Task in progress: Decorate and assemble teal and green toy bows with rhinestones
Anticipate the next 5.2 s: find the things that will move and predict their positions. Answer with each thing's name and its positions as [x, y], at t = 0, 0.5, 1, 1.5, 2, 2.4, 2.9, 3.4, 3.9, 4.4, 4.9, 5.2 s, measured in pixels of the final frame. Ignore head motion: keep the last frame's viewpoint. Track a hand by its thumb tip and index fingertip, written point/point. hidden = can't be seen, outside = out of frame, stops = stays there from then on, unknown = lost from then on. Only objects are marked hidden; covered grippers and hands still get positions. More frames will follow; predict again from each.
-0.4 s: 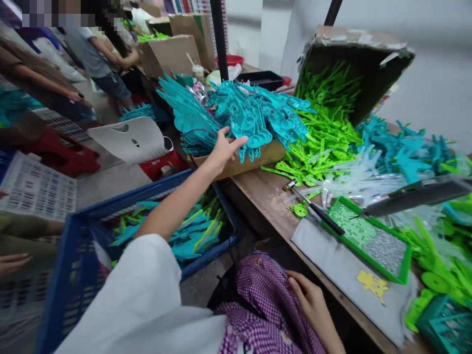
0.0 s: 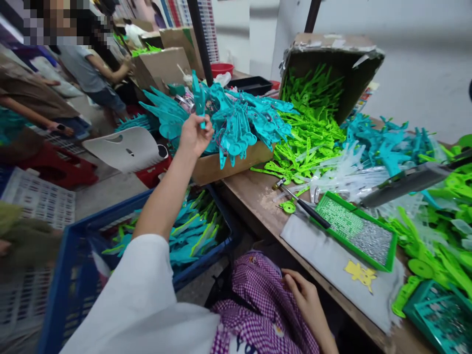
teal plastic bow half-shell: [199, 98] [183, 40] [297, 153] outside [408, 241] [403, 239] [393, 228] [400, 231] stops
left hand: [204, 110]/[200, 119] [212, 92]/[189, 67] [302, 241]/[298, 221] [374, 320]/[378, 296] [371, 278]/[368, 269] [387, 267]/[381, 257] [374, 268]/[371, 257] stops
right hand: [287, 278]/[281, 273] [281, 270]/[274, 264] [329, 228]/[321, 209] [417, 336]/[394, 313] [419, 305]/[404, 294] [459, 328]/[448, 322] [456, 326]/[446, 322] [397, 259]/[387, 251] [427, 277]/[431, 273] [382, 291]/[376, 290] [375, 292]/[370, 290] [412, 277]/[403, 274]

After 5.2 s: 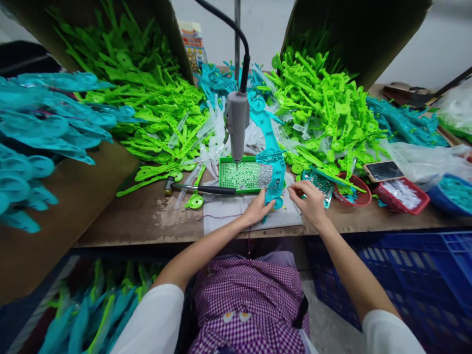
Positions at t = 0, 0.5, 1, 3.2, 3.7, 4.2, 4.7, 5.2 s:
teal plastic bow half-shell: [272, 158] [271, 158] [272, 158] [298, 173] [260, 221] [245, 211] stops
thin wire with red LEDs: [220, 215] [220, 215] [220, 215] hidden [273, 257] [253, 233] [265, 232] [268, 236]
left hand: [276, 202]/[273, 194] [275, 200]/[273, 190] [275, 200]/[273, 193] [286, 241]/[280, 203] [268, 276]/[275, 272] [256, 226]/[252, 227] [266, 236]/[264, 232] [268, 237]/[271, 237]
right hand: [290, 189]/[287, 190] [282, 193]/[281, 179] [311, 185]/[311, 187] [295, 204]/[297, 194] [289, 234]/[282, 220] [261, 244]/[258, 238] [269, 238]/[267, 234] [271, 237]/[270, 235]

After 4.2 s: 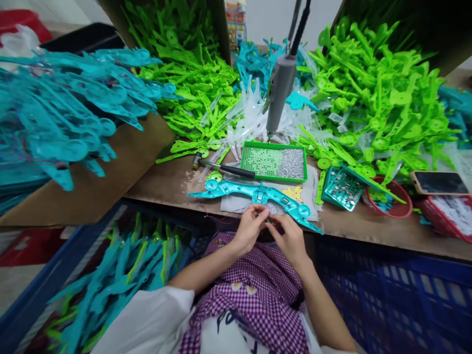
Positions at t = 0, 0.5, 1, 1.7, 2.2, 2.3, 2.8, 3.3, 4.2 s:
thin wire with red LEDs: [264, 216] [276, 218] [278, 223] [271, 219] [230, 224] [230, 223] [258, 214] [274, 222] [257, 233]
left hand: [269, 210]/[265, 210] [277, 221]/[275, 217] [279, 223]/[282, 223] [236, 217]/[248, 215] [255, 238]/[261, 234] [254, 241]/[262, 237] [248, 225]/[248, 214] [263, 221]/[259, 221] [261, 235]/[263, 236]
right hand: [271, 227]/[268, 221] [279, 223]/[278, 220] [281, 224]/[281, 221] [298, 234]/[297, 230] [223, 227]/[228, 225] [229, 222]/[231, 226] [273, 217]/[271, 220] [291, 218]/[289, 218] [261, 234]/[254, 226]

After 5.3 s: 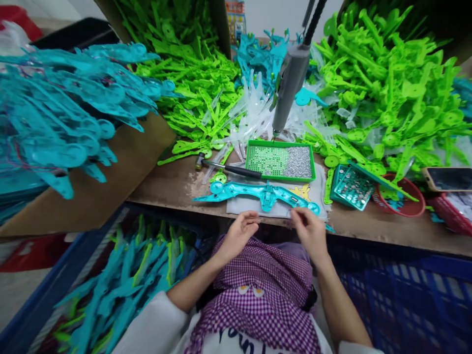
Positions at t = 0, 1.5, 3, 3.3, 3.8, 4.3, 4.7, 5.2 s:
teal plastic bow half-shell: [268, 196] [267, 207] stops
thin wire with red LEDs: [274, 215] [267, 208] [266, 208] [265, 207] [261, 203] [260, 203] [247, 201] [217, 193]
left hand: [255, 224]/[255, 216] [259, 203]/[268, 205] [263, 214]/[267, 213] [260, 210]/[258, 209] [253, 202]/[253, 203] [247, 198]/[247, 202] [233, 196]/[232, 198] [199, 191]/[198, 191]
right hand: [290, 217]/[288, 218] [279, 211]/[280, 216] [270, 206]/[271, 209] [269, 206]/[271, 209] [272, 209]/[270, 203] [273, 210]/[269, 210] [270, 214]/[268, 206] [276, 230]/[282, 227]

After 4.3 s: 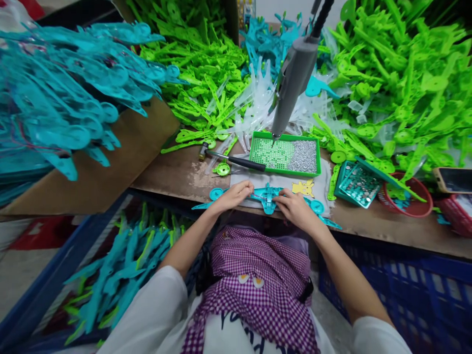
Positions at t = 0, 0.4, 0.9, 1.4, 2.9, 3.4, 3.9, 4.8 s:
thin wire with red LEDs: [263, 195] [250, 192] [220, 184] [237, 187] [220, 184] [214, 182] [213, 184] [208, 184]
left hand: [250, 190]/[250, 194] [237, 187]/[235, 189] [203, 181]/[202, 181] [215, 181]/[217, 179] [195, 180]/[192, 176] [195, 181]/[191, 176] [195, 182]/[191, 176] [194, 183]/[197, 176]
right hand: [276, 203]/[271, 203] [273, 206]/[271, 198] [279, 222]/[284, 220] [284, 185]/[284, 189] [296, 185]/[297, 186] [282, 203]/[281, 192] [282, 192]/[279, 188] [284, 191]/[282, 191]

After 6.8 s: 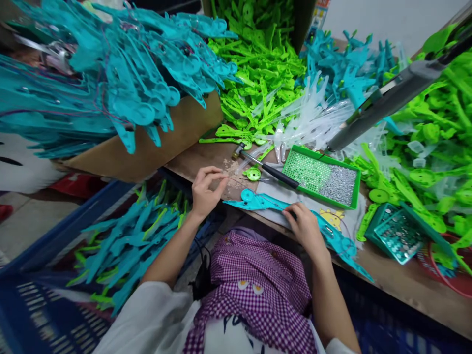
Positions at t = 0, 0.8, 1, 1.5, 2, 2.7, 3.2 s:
lime green plastic bow limb: [225, 140] [225, 140] [225, 140] [234, 140] [237, 141] [236, 142] [220, 158]
left hand: [225, 179]/[225, 176] [224, 181]/[233, 181] [230, 185]/[233, 184] [222, 137]/[227, 131] [218, 146]/[221, 142] [232, 139]/[241, 133] [198, 165]/[195, 157]
right hand: [285, 212]/[284, 215] [294, 210]/[292, 208] [281, 198]/[279, 194] [257, 208]/[254, 206] [263, 215]/[258, 213] [257, 222]/[252, 222] [282, 165]/[276, 165]

